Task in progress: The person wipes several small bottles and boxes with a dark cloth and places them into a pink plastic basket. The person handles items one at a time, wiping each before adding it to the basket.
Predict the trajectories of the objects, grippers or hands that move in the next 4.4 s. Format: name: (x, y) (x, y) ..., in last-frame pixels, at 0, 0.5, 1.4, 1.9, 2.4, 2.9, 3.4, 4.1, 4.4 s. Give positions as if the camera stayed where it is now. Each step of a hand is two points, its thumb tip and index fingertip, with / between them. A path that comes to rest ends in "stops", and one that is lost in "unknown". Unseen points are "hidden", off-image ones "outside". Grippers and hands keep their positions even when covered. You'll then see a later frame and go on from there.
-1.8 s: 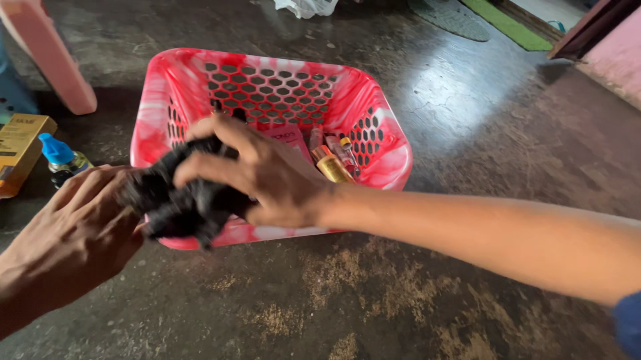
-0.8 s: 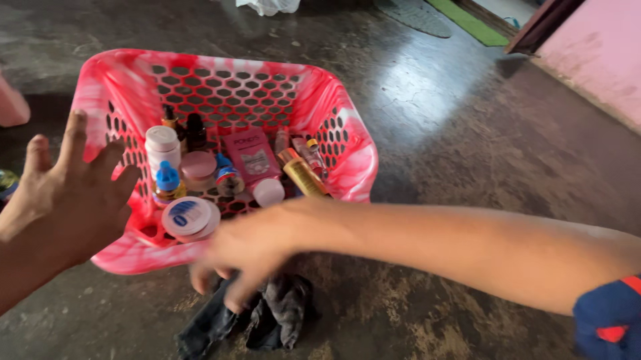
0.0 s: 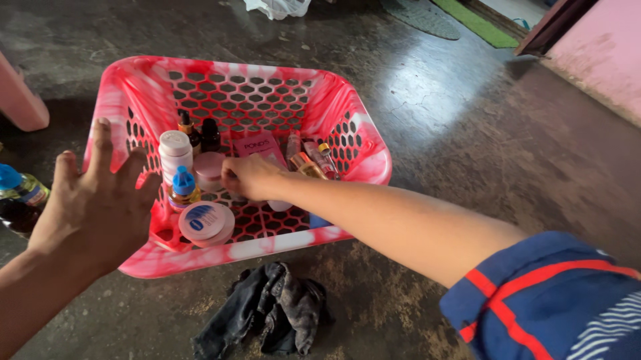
small bottle with blue cap: (235, 190) (241, 169) (221, 196) (208, 201) (200, 218) (254, 195) (265, 196) (268, 198) (263, 198)
round Nivea cream jar: (206, 223) (206, 223) (206, 223) (206, 223) (219, 233) (265, 223) (266, 222) (261, 218) (256, 220)
left hand: (139, 204)/(146, 165) (134, 202)/(142, 167) (129, 205)/(133, 174) (130, 205)/(131, 181) (137, 208)/(136, 178) (134, 202)/(135, 175) (135, 205)/(137, 176) (137, 204)/(134, 180) (136, 204)/(138, 173)
right hand: (223, 183)/(227, 176) (230, 193)/(244, 183) (225, 226)/(217, 187) (208, 230)/(207, 189) (217, 244)/(188, 195) (250, 224)/(255, 181) (261, 221)/(266, 181) (263, 236)/(273, 203) (261, 242)/(266, 211)

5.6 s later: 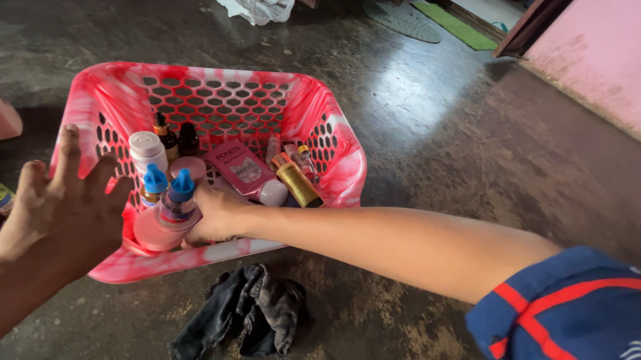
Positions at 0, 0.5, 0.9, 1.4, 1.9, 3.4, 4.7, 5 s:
small bottle with blue cap: (179, 199) (175, 211) (150, 206) (158, 188) (155, 206) (158, 205) (148, 201) (148, 201)
left hand: (107, 210)/(113, 178) (115, 210)/(121, 180) (112, 212)/(117, 179) (109, 205)/(118, 160) (114, 214)/(119, 170) (124, 210)/(121, 183) (114, 204)/(119, 176) (107, 213)/(110, 182)
right hand: (186, 248)/(192, 194) (173, 226)/(175, 185) (141, 230)/(156, 186) (148, 201)/(165, 180) (158, 233)/(165, 179) (168, 243)/(153, 194) (301, 334)/(250, 308) (280, 305)/(247, 319)

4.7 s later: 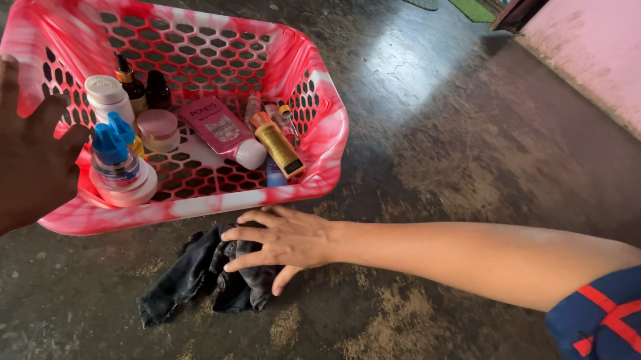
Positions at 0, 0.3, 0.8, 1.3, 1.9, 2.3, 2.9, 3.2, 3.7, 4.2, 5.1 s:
dark cloth: (220, 272) (210, 271) (75, 270) outside outside outside outside outside outside outside outside
dark brown bottle with black cap: outside outside outside outside outside outside outside outside (12, 155) hidden hidden
left hand: (73, 155)/(76, 123) (64, 164)/(65, 128) outside outside outside outside outside outside (36, 173)/(42, 160) outside outside
right hand: (280, 293)/(227, 267) (259, 266)/(225, 279) (132, 248)/(40, 254) outside outside outside outside outside outside outside outside

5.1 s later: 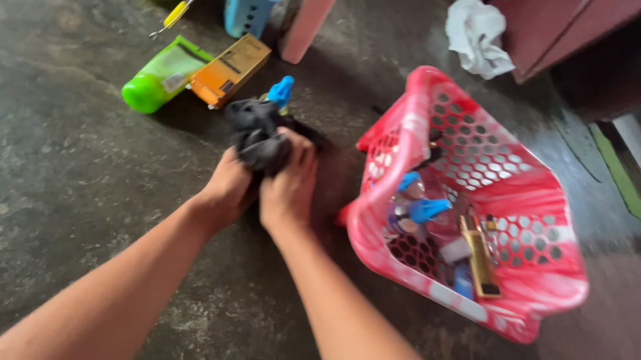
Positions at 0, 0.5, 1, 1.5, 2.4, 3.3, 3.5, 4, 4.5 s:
dark cloth: (260, 138) (277, 204) (238, 181) (269, 160) (248, 173) (254, 141) (268, 135) (268, 130) (275, 149)
dark brown bottle with black cap: hidden hidden hidden (258, 233) (219, 195) (232, 161) (236, 153) (244, 154) hidden
left hand: (268, 149)/(277, 141) (261, 164)/(270, 169) (233, 150)/(257, 172) (267, 169)/(270, 200) (196, 144)/(203, 149) (249, 129)/(246, 129) (241, 121)/(238, 121) (251, 124)/(245, 126) (256, 164)/(243, 152)
right hand: (273, 158)/(285, 128) (282, 259)/(297, 218) (227, 197)/(258, 159) (271, 174)/(288, 169) (261, 195)/(270, 157) (255, 144)/(259, 147) (272, 133)/(268, 127) (266, 135)/(270, 135) (272, 158)/(277, 145)

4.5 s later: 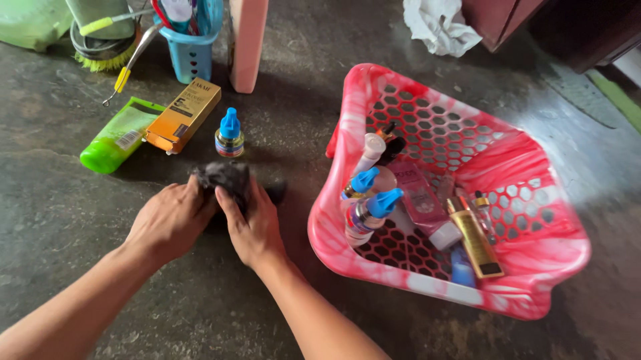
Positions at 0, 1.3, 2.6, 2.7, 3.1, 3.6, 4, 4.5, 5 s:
dark cloth: (226, 183) (227, 228) (317, 311) (317, 311) (317, 311) (317, 311) (300, 299) (251, 270) (258, 224)
dark brown bottle with black cap: hidden hidden (477, 224) (448, 231) (400, 234) stops
left hand: (218, 201)/(204, 193) (182, 257)/(195, 211) (443, 231)/(482, 170) (425, 217)/(462, 172) (372, 221)/(415, 177) (345, 216)/(398, 155) (274, 201)/(297, 145) (182, 149)/(162, 131) (235, 150)/(203, 104)
right hand: (219, 193)/(228, 179) (229, 269)/(244, 216) (460, 234)/(468, 221) (433, 235)/(440, 229) (392, 243)/(403, 233) (407, 245)/(442, 218) outside/(284, 303) (241, 214)/(248, 187) (222, 200)/(255, 171)

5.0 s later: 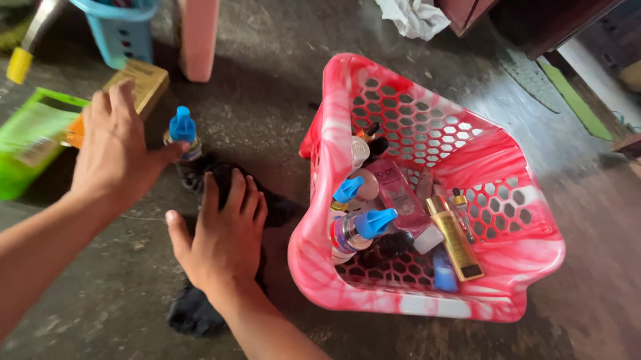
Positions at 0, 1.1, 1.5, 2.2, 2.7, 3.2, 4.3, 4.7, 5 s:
dark cloth: (220, 240) (201, 294) (147, 241) (220, 284) (207, 334) (194, 333) (193, 311) (185, 210) (213, 263)
small blue-capped bottle of yellow liquid: (182, 135) (183, 257) (195, 256) (213, 253) (197, 250) hidden (165, 282) (144, 246) (175, 258)
left hand: (185, 149)/(135, 88) (187, 273)/(182, 229) (183, 280)/(184, 256) (205, 272)/(207, 240) (169, 235)/(173, 242) (182, 259)/(184, 249) (139, 235)/(156, 254) (108, 215)/(139, 229) (164, 220)/(158, 246)
right hand: (171, 215)/(213, 175) (220, 198)/(218, 178) (150, 245)/(170, 234) (237, 225)/(255, 221) (224, 284)/(243, 247) (172, 236)/(190, 244) (232, 228)/(214, 244) (146, 267)/(188, 204) (191, 320)/(228, 244)

